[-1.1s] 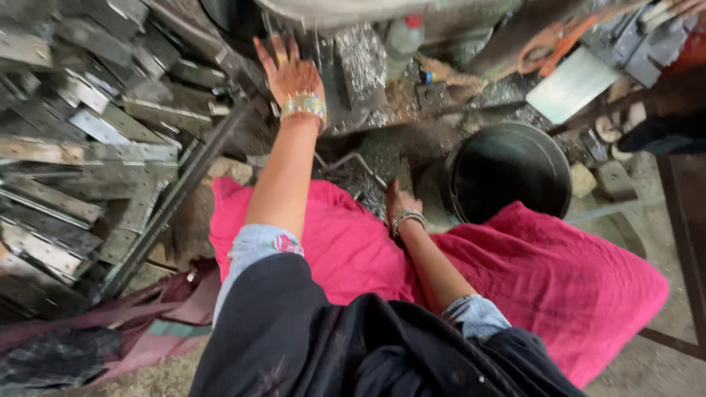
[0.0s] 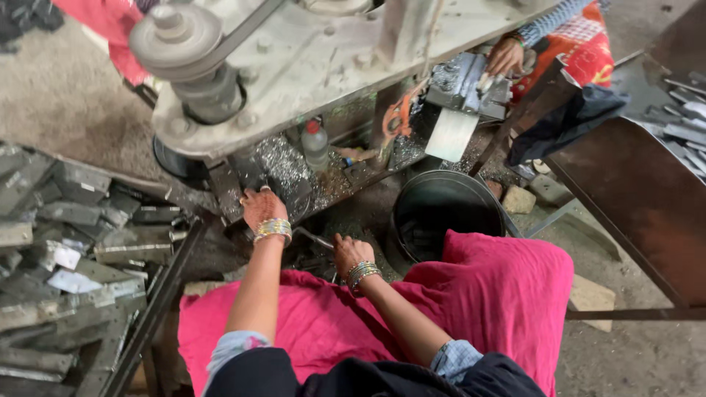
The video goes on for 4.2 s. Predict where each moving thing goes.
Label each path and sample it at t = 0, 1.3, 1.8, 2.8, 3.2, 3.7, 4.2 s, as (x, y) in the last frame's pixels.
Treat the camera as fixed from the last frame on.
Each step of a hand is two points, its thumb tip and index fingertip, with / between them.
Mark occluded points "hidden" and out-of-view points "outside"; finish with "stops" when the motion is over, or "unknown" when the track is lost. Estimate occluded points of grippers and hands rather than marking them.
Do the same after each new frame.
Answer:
steel hinge: (252, 176) (261, 192) (259, 191) (248, 171) (241, 165) (228, 172) (228, 172)
left hand: (270, 191)/(264, 190) (278, 218)/(276, 217) (277, 217)/(275, 215) (270, 194)/(269, 196) (255, 177)/(252, 176) (211, 225)/(201, 217) (161, 249)/(109, 248)
right hand: (339, 250)/(340, 242) (355, 249)/(354, 243) (357, 258)/(355, 244) (356, 254)/(358, 247) (356, 255)/(355, 245) (350, 252)/(355, 245) (344, 251)/(350, 242)

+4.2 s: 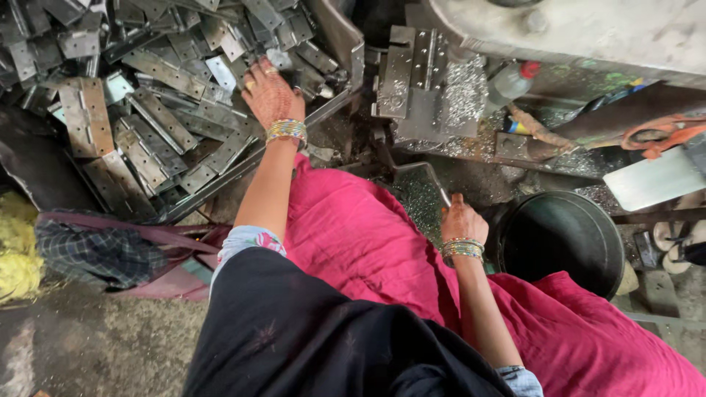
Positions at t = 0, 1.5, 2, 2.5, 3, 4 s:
steel hinge: hidden (426, 99) (420, 93) (426, 87) stops
left hand: (296, 89)/(260, 57) (421, 151)/(425, 138) (410, 133)/(404, 130) (416, 119)/(410, 111) (417, 117)/(409, 113) (414, 117)/(411, 104)
right hand: (445, 209)/(456, 206) (454, 204)/(453, 204) (436, 221)/(443, 208) (442, 221)/(448, 204) (442, 218)/(450, 200) (437, 216)/(441, 208)

